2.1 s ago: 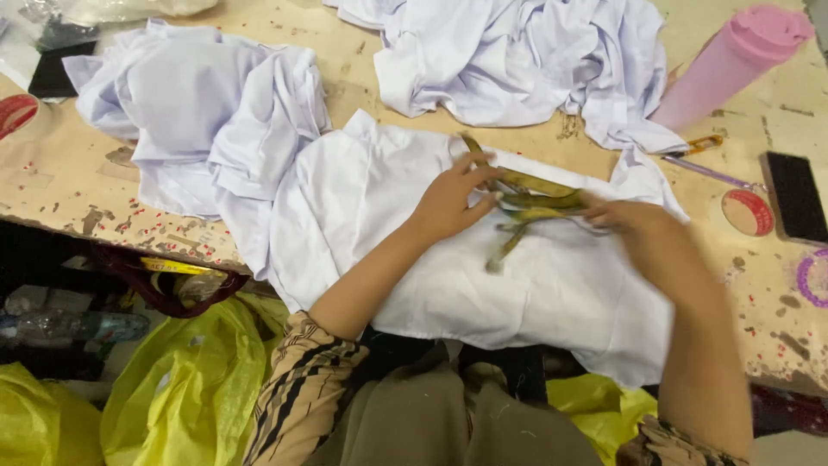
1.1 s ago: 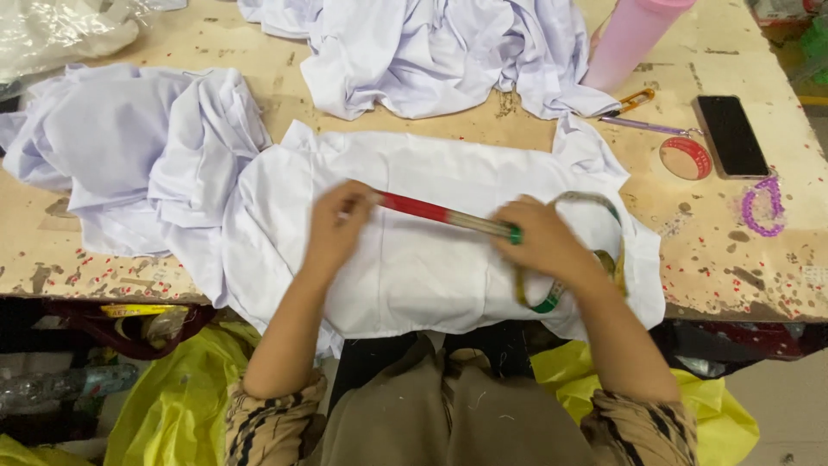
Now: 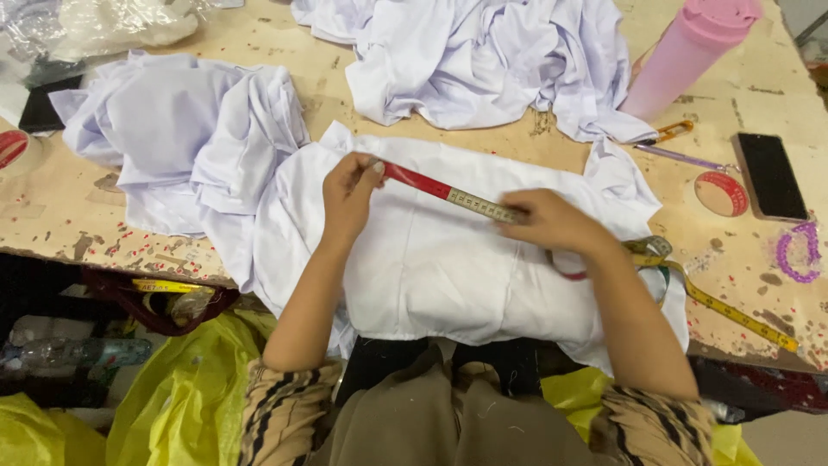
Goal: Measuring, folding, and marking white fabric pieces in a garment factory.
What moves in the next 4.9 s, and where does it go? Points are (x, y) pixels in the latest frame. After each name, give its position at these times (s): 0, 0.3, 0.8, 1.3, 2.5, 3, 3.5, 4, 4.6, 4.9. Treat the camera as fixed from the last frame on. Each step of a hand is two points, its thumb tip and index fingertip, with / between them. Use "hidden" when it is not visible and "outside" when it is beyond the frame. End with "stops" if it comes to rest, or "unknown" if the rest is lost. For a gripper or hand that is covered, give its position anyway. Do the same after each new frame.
multicolored measuring tape: (498, 212) (549, 197) (616, 191) (611, 191) (570, 189) (573, 189) (555, 195) stops
left hand: (378, 167)/(380, 171) (280, 156)/(281, 165) (274, 150)/(273, 157) (441, 191)/(441, 191) (329, 153)/(335, 146) (340, 160)/(340, 154) (341, 161)/(341, 155) (340, 164)/(340, 155) (342, 161)/(343, 155) (332, 164)/(341, 151)
right hand: (499, 233)/(505, 229) (708, 243)/(707, 217) (819, 241)/outside (451, 208)/(445, 176) (364, 167)/(364, 157) (420, 169)/(422, 156) (640, 213)/(648, 204) (635, 222)/(640, 209) (638, 216)/(640, 209) (641, 216)/(645, 208)

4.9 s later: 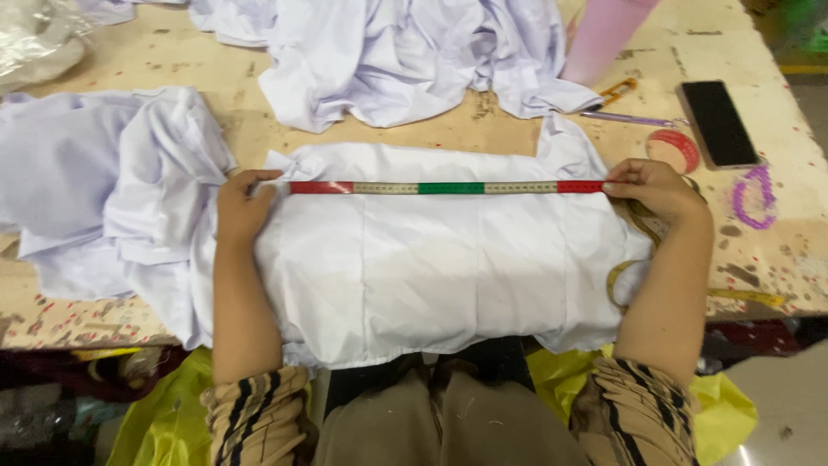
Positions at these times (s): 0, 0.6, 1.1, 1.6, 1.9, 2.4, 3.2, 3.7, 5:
multicolored measuring tape: (520, 188) (493, 189) (522, 184) (525, 186) (527, 189) (527, 186) (487, 171) (453, 229) (672, 111)
white shirt: (446, 259) (446, 259) (446, 259) (446, 259) (446, 259) (446, 259) (446, 259) (446, 259) (438, 244)
left hand: (269, 190)/(277, 172) (287, 188)/(277, 172) (284, 184)/(271, 181) (282, 181)/(274, 173) (283, 185)/(276, 176) (283, 183)/(276, 174) (393, 203)/(375, 162) (435, 185)/(442, 165) (312, 199)/(295, 157)
right hand: (606, 191)/(608, 182) (605, 189)/(607, 181) (602, 194)/(604, 186) (597, 197)/(600, 183) (599, 197)/(600, 182) (597, 195)/(598, 181) (487, 170)/(494, 155) (453, 253)/(482, 156) (605, 117)/(630, 96)

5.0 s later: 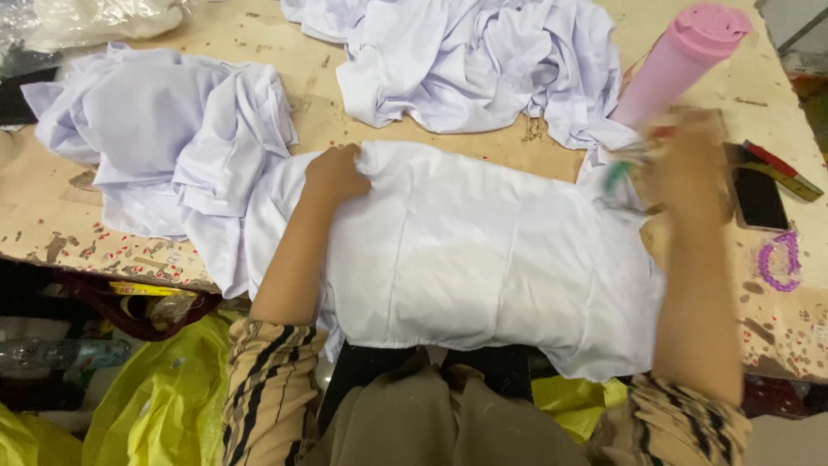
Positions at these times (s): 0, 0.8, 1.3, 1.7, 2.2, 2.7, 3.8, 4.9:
multicolored measuring tape: (718, 158) (684, 186) stops
white shirt: (466, 252) (448, 233) (404, 271) (435, 250) (436, 257) (450, 236) (449, 271) (452, 267)
left hand: (363, 187)/(355, 147) (447, 184)/(445, 198) (351, 213)/(368, 190) (294, 160)/(302, 134) (337, 264)/(356, 242) (341, 140)/(349, 114) (329, 174)/(322, 162) (325, 168)/(317, 155)
right hand: (647, 161)/(673, 146) (505, 229)/(499, 221) (505, 187)/(508, 174) (590, 227)/(596, 216) (534, 311)/(514, 304) (578, 150)/(601, 129) (567, 201)/(573, 190) (592, 207)/(590, 190)

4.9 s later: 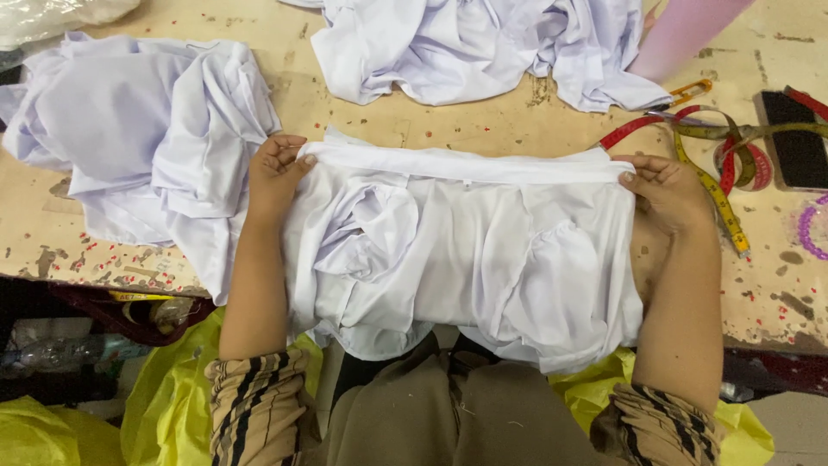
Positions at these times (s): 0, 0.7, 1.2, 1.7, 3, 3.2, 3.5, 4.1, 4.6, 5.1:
white shirt: (463, 246) (466, 239) (466, 237) (466, 241) (468, 234) (469, 237) (468, 247) (459, 246) (256, 220) (402, 301)
left hand: (313, 156)/(302, 142) (293, 147)/(289, 135) (289, 147)/(280, 135) (305, 139)/(308, 123) (276, 130)/(283, 152) (273, 141)/(281, 134) (310, 142)/(301, 164) (367, 131)/(356, 148) (80, 16)/outside (374, 182)/(385, 161)
right hand: (619, 178)/(617, 158) (643, 162)/(653, 148) (645, 165)/(659, 147) (640, 145)/(640, 127) (657, 136)/(672, 148) (645, 144)/(656, 136) (612, 160)/(608, 168) (550, 101)/(551, 99) (398, 278)/(370, 251) (626, 158)/(639, 136)

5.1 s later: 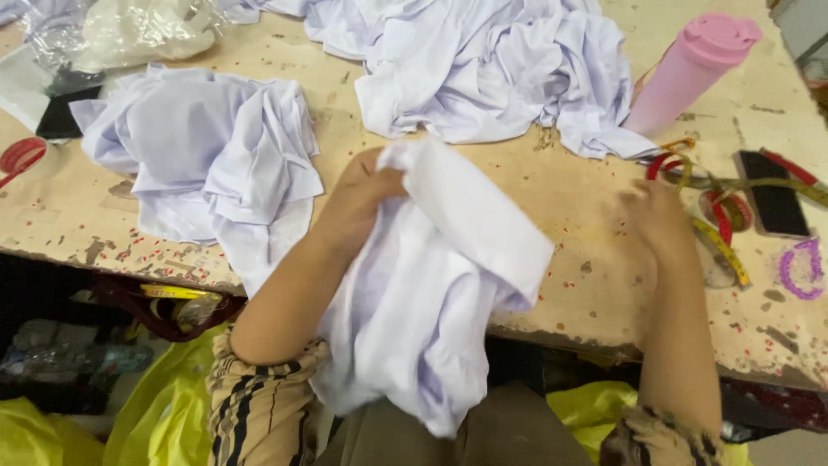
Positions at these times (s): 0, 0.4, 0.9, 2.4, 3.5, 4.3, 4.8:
white shirt: (427, 285) (436, 266) (457, 259) (464, 269) (458, 275) (458, 282) (474, 256)
left hand: (414, 184)/(423, 170) (415, 160)/(419, 161) (421, 161)/(433, 150) (459, 209)/(459, 189) (462, 223)/(458, 224) (476, 213)/(468, 185) (360, 170)/(358, 153)
right hand: (616, 199)/(627, 183) (507, 201)/(512, 183) (587, 151)/(575, 175) (501, 179)/(506, 146) (485, 203)/(488, 183) (485, 212)/(479, 180) (609, 158)/(609, 168)

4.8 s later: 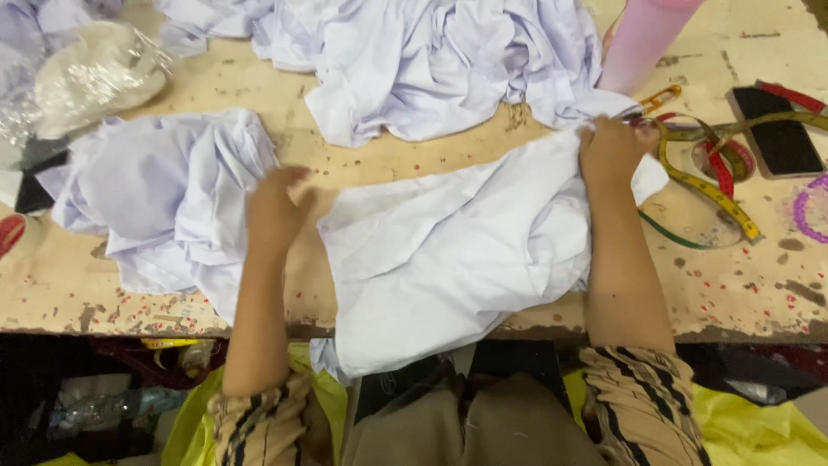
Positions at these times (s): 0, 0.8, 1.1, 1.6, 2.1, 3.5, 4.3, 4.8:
white shirt: (466, 252) (465, 243) (451, 225) (459, 127) (482, 177) (469, 174) (511, 153) (452, 190)
left hand: (319, 195)/(313, 177) (347, 206)/(348, 190) (300, 189)/(295, 175) (219, 144)/(220, 139) (318, 169)/(320, 161) (408, 190)/(391, 157) (340, 160)/(343, 165) (291, 156)/(285, 134)
right hand: (591, 121)/(594, 132) (584, 132)/(593, 137) (585, 103)/(580, 106) (697, 56)/(707, 38) (639, 123)/(656, 138) (471, 124)/(470, 118) (701, 47)/(684, 72) (467, 185)/(464, 133)

